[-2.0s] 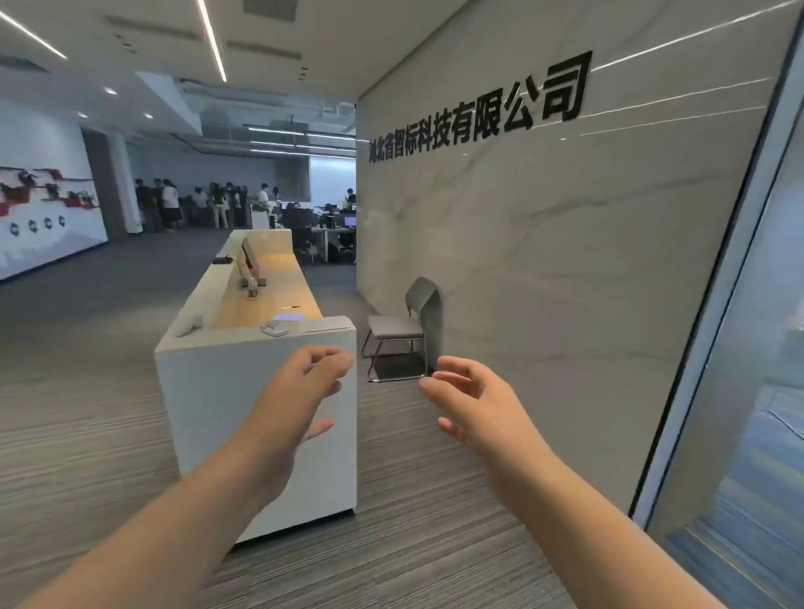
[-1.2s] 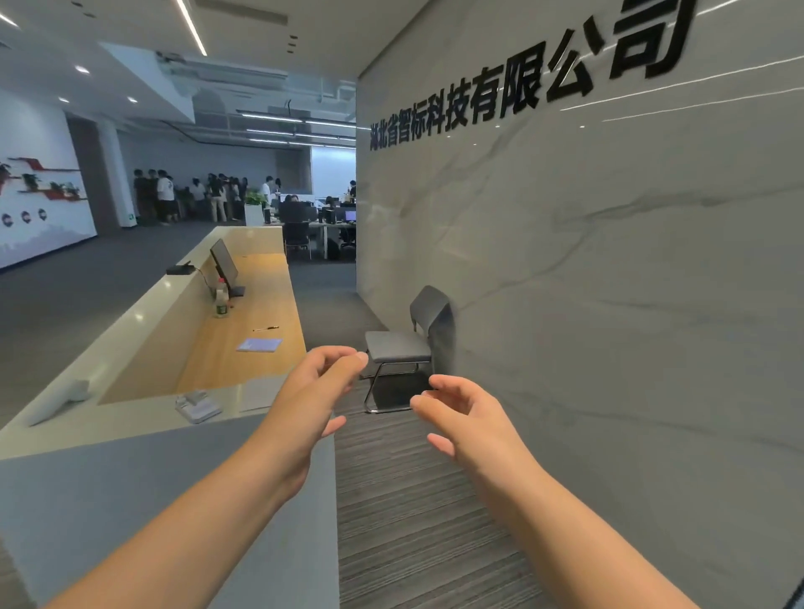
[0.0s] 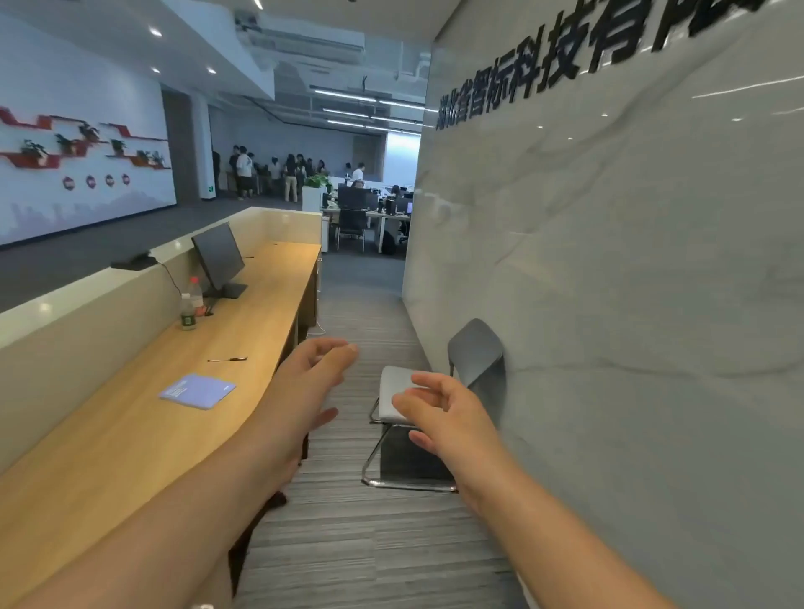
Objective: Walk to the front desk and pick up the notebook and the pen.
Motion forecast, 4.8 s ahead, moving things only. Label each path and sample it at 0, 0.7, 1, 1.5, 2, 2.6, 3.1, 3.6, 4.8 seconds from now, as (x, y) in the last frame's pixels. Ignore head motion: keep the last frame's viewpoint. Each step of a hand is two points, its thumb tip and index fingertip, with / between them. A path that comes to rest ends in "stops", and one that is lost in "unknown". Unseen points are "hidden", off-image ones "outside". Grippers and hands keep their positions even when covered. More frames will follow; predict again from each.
purple spiral notebook: (197, 390) (197, 390) (197, 390) (197, 390) (197, 390) (197, 390) (201, 395) (200, 398) (164, 213)
black and clear pen: (227, 359) (227, 359) (227, 359) (227, 359) (227, 359) (227, 359) (225, 358) (222, 359) (183, 196)
left hand: (353, 341)/(353, 338) (365, 256)/(363, 258) (351, 239)/(349, 242) (284, 235)/(281, 238) (215, 254)/(212, 257) (188, 321)/(186, 327) (186, 396)/(181, 399) (184, 400)/(187, 402) (157, 215)/(151, 206)
right hand: (394, 394)/(409, 371) (383, 273)/(387, 268) (369, 256)/(369, 253) (302, 252)/(302, 249) (241, 272)/(239, 271) (222, 325)/(219, 325) (229, 354)/(229, 353) (225, 354)/(226, 353) (190, 190)/(192, 193)

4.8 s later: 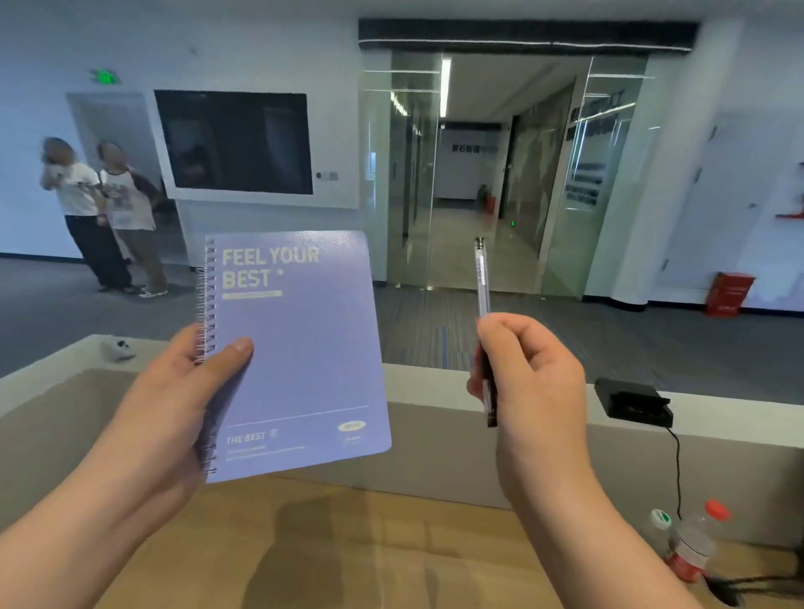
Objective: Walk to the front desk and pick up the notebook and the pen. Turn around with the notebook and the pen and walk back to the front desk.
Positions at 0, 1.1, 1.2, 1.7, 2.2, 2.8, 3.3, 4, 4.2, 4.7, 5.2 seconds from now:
purple spiral notebook: (295, 353) hidden hidden outside outside outside outside (120, 183) (169, 190) (260, 191) (344, 199)
black and clear pen: (485, 333) hidden hidden outside outside outside outside (126, 181) (163, 183) (252, 185) (311, 187)

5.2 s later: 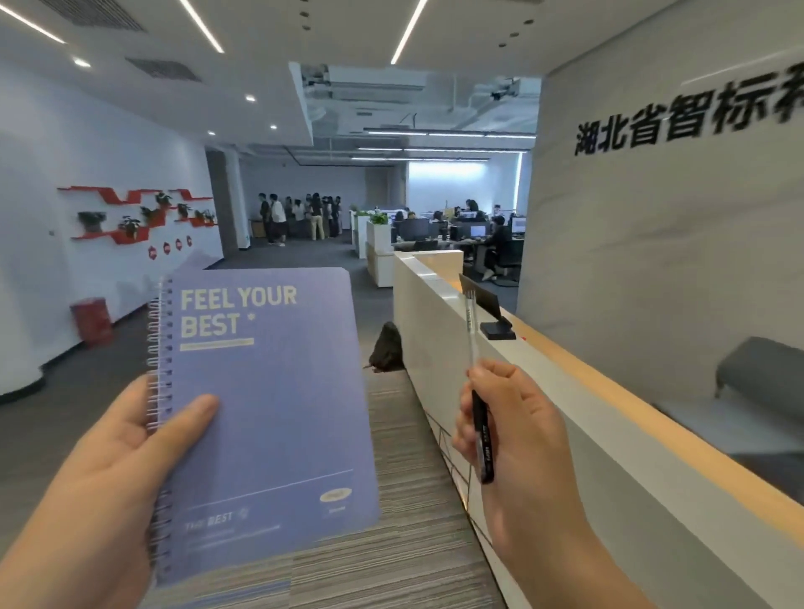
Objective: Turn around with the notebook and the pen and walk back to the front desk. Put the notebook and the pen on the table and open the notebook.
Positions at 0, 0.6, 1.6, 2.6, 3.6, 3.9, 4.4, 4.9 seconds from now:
purple spiral notebook: (265, 418) (441, 294) (549, 332) (572, 387) (574, 394) (574, 394) (559, 366) (557, 382)
black and clear pen: (479, 387) (535, 292) (605, 353) (600, 398) stops
left hand: (206, 404)/(225, 365) (420, 283)/(430, 270) (536, 323)/(549, 319) (568, 374)/(559, 372) (570, 377)/(562, 374) (570, 377)/(562, 374) (581, 344)/(569, 359) (547, 360)/(556, 353)
right hand: (467, 370)/(461, 380) (533, 285)/(527, 288) (606, 349)/(605, 352) (610, 385)/(622, 391) (616, 383)/(628, 387) (616, 383)/(626, 390) (596, 341)/(581, 343) (556, 363)/(561, 362)

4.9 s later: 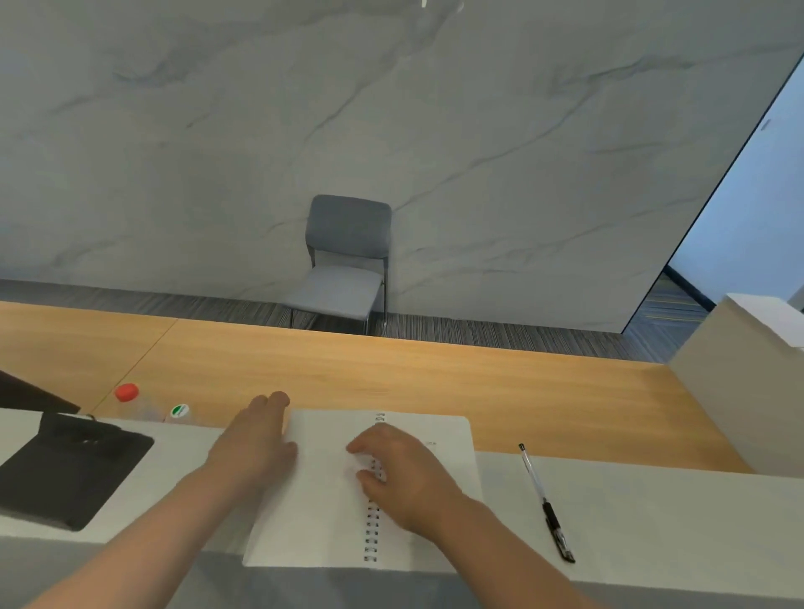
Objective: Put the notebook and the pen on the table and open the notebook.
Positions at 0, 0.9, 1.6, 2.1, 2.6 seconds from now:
purple spiral notebook: (373, 488) (385, 498) stops
black and clear pen: (546, 504) (546, 504) (544, 502) (513, 504) (512, 507)
left hand: (289, 442)/(282, 407) (371, 497)/(385, 437) (368, 474)/(378, 440) (366, 476)/(374, 447) (367, 478)/(376, 452)
right hand: (363, 468)/(351, 445) (417, 486)/(419, 448) (548, 509)/(565, 513) (517, 512)/(527, 526) (512, 511)/(518, 522)

